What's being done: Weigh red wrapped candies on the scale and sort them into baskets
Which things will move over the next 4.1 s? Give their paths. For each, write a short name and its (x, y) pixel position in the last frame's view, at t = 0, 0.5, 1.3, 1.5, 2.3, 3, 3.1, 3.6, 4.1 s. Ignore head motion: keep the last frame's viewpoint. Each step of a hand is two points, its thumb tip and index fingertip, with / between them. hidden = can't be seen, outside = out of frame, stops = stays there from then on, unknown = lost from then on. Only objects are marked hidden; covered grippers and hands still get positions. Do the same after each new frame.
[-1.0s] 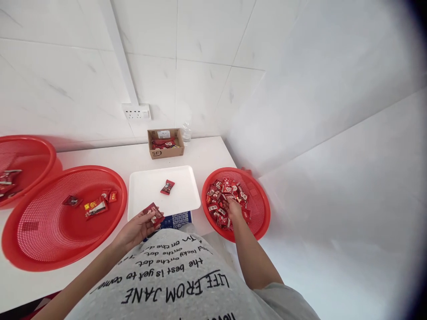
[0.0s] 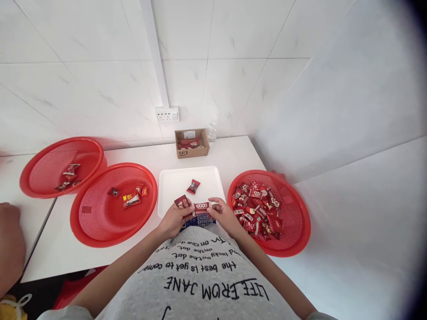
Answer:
dark red candy with cream picture: (182, 203) (184, 204) (182, 205) (183, 206) (185, 209) (179, 208) (184, 207) (196, 216) (185, 204)
long red candy with white label: (206, 207) (204, 208) (203, 206) (202, 205) (202, 207) (203, 195) stops
left hand: (196, 206)/(191, 204) (199, 208)/(194, 207) (191, 206)/(189, 205) (193, 207)/(192, 206) (197, 211)/(195, 216) (187, 215)/(185, 208) (189, 213)/(188, 208) (197, 218)/(199, 218) (185, 206)/(184, 204)
right hand: (207, 209)/(208, 202) (205, 211)/(205, 208) (208, 205)/(210, 214) (207, 205)/(209, 212) (207, 207)/(209, 213) (211, 206)/(212, 196) (210, 207)/(210, 198) (202, 215)/(200, 214) (213, 212)/(211, 211)

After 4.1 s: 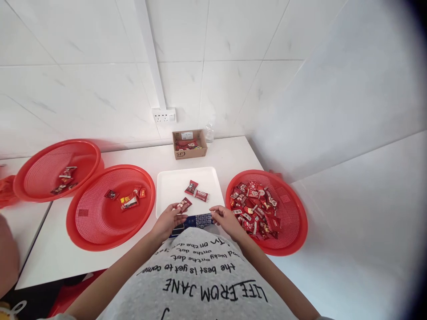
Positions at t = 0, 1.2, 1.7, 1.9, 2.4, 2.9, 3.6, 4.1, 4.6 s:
long red candy with white label: (201, 196) (202, 195) (204, 195) (238, 191) hidden hidden hidden hidden hidden
left hand: (183, 207)/(182, 205) (189, 219)/(188, 215) (188, 220)/(188, 216) (191, 219)/(189, 216) (193, 218)/(192, 215) (191, 217)/(190, 214) (192, 216)/(190, 213) (195, 213)/(193, 210) (188, 217)/(187, 213)
right hand: (211, 213)/(209, 211) (208, 204)/(206, 198) (205, 199)/(204, 192) (234, 193)/(236, 186) (239, 207)/(237, 203) (238, 204)/(234, 201) (251, 208)/(248, 202) (250, 192)/(249, 192) (209, 204)/(208, 194)

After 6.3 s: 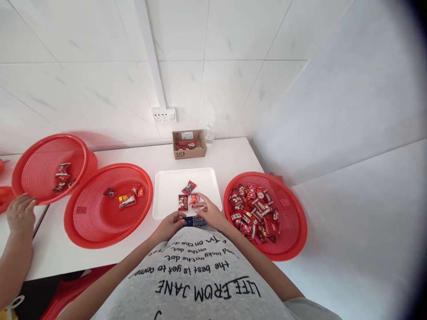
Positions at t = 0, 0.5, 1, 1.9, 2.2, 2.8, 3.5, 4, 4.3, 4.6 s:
dark red candy with cream picture: (183, 203) (183, 203) (179, 197) (179, 192) (179, 189) (178, 193) stops
small orange-red wrapped candy: (197, 204) (189, 198) (186, 198) hidden hidden (186, 190) stops
left hand: (187, 221)/(186, 218) (184, 218)/(188, 209) (186, 212)/(190, 200) (194, 205)/(194, 190) (199, 204)/(199, 189) (189, 208)/(190, 200) (188, 221)/(190, 224) stops
right hand: (196, 210)/(195, 194) (206, 218)/(202, 210) (204, 221)/(202, 214) (206, 222)/(204, 215) (208, 222)/(205, 215) (245, 215)/(243, 210) (246, 228)/(249, 220) (246, 223)/(248, 221) (265, 209)/(265, 206) (246, 223)/(248, 213)

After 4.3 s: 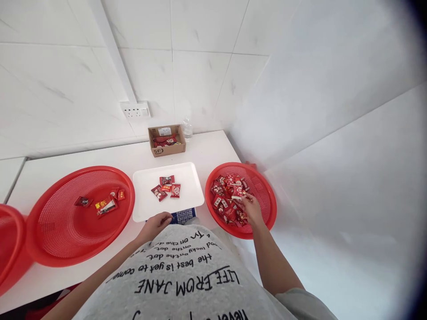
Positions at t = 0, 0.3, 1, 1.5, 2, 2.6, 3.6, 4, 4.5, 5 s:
red candy with yellow label: hidden hidden hidden hidden hidden (207, 201) (177, 219) (177, 215) (176, 212) (165, 206)
left hand: (171, 219)/(172, 221) (171, 219)/(172, 221) (171, 220)/(171, 222) (170, 220)/(171, 222) (169, 220)/(172, 221) (174, 217)/(175, 219) (175, 211)/(171, 220) (176, 214)/(179, 219) (174, 210)/(175, 216) (163, 205)/(164, 214)
right hand: (242, 196)/(242, 193) (227, 211)/(228, 202) (229, 208)/(229, 202) (227, 209)/(227, 205) (230, 206)/(228, 207) (209, 199)/(212, 197) (178, 219)/(185, 225) (182, 215)/(185, 223) (179, 217)/(185, 222) (179, 217)/(182, 220)

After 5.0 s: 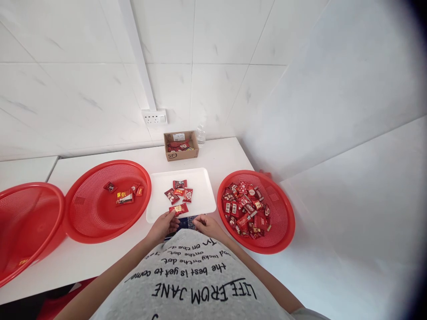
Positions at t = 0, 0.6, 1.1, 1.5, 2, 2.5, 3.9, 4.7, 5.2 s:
dark red candy with cream picture: (172, 196) (172, 196) (172, 196) (172, 196) (172, 196) (172, 196) (169, 201) (168, 197) (177, 204)
left hand: (176, 208)/(177, 216) (179, 212)/(181, 213) (183, 214)/(183, 214) (184, 213)/(182, 213) (186, 210)/(186, 211) (185, 211)/(185, 211) (169, 204)/(171, 198) (169, 200)/(167, 191) (182, 207)/(179, 203)
right hand: (191, 222)/(194, 225) (192, 223)/(194, 226) (192, 224)/(194, 225) (192, 224)/(194, 225) (196, 211)/(193, 208) (192, 202)/(187, 195) (220, 219)/(221, 207) (226, 222)/(225, 207) (226, 221)/(224, 207)

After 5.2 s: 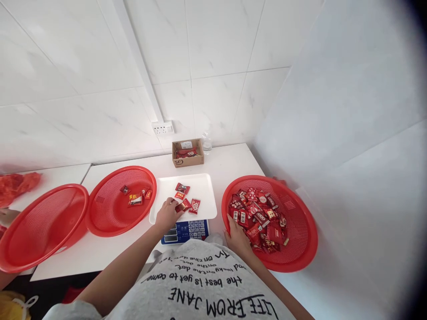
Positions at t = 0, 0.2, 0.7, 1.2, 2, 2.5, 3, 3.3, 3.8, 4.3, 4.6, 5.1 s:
dark red candy with cream picture: (177, 207) (174, 207) (151, 212) (131, 225) (152, 223) (154, 223) (151, 226) (153, 226) (153, 225) (167, 217) (172, 222) (176, 222)
red candy with white floral pattern: (194, 205) (194, 205) (195, 206) (190, 198) stops
red candy with yellow label: (185, 204) (185, 204) (185, 204) (176, 207) (173, 205) (173, 205) (173, 205) (173, 205) (173, 205) (173, 205) (178, 204) hidden
red plastic mesh basket: (43, 228) (43, 228) (43, 228) (43, 228) (43, 228) (29, 219) (86, 184) (115, 184) (109, 184) (117, 182) stops
red plastic mesh basket: (122, 201) (122, 201) (122, 201) (122, 201) (122, 201) (122, 201) (42, 249) (11, 232) stops
left hand: (182, 211)/(180, 207) (176, 210)/(176, 206) (154, 212)/(155, 210) (137, 219)/(141, 213) (120, 213)/(117, 200) (83, 206)/(77, 200) (75, 213)/(89, 205) (79, 208)/(97, 201) (115, 213)/(123, 207) (160, 208)/(163, 205) (177, 211)/(181, 205) (148, 189)/(148, 182)
right hand: (227, 230)/(227, 215) (226, 230)/(228, 214) (196, 217)/(194, 208) (171, 212)/(172, 204) (161, 217)/(164, 219) (161, 219)/(165, 219) (159, 221)/(163, 222) (160, 222)/(164, 222) (161, 220)/(164, 221) (175, 212)/(177, 211) (180, 218)/(181, 217) (183, 217)/(184, 217)

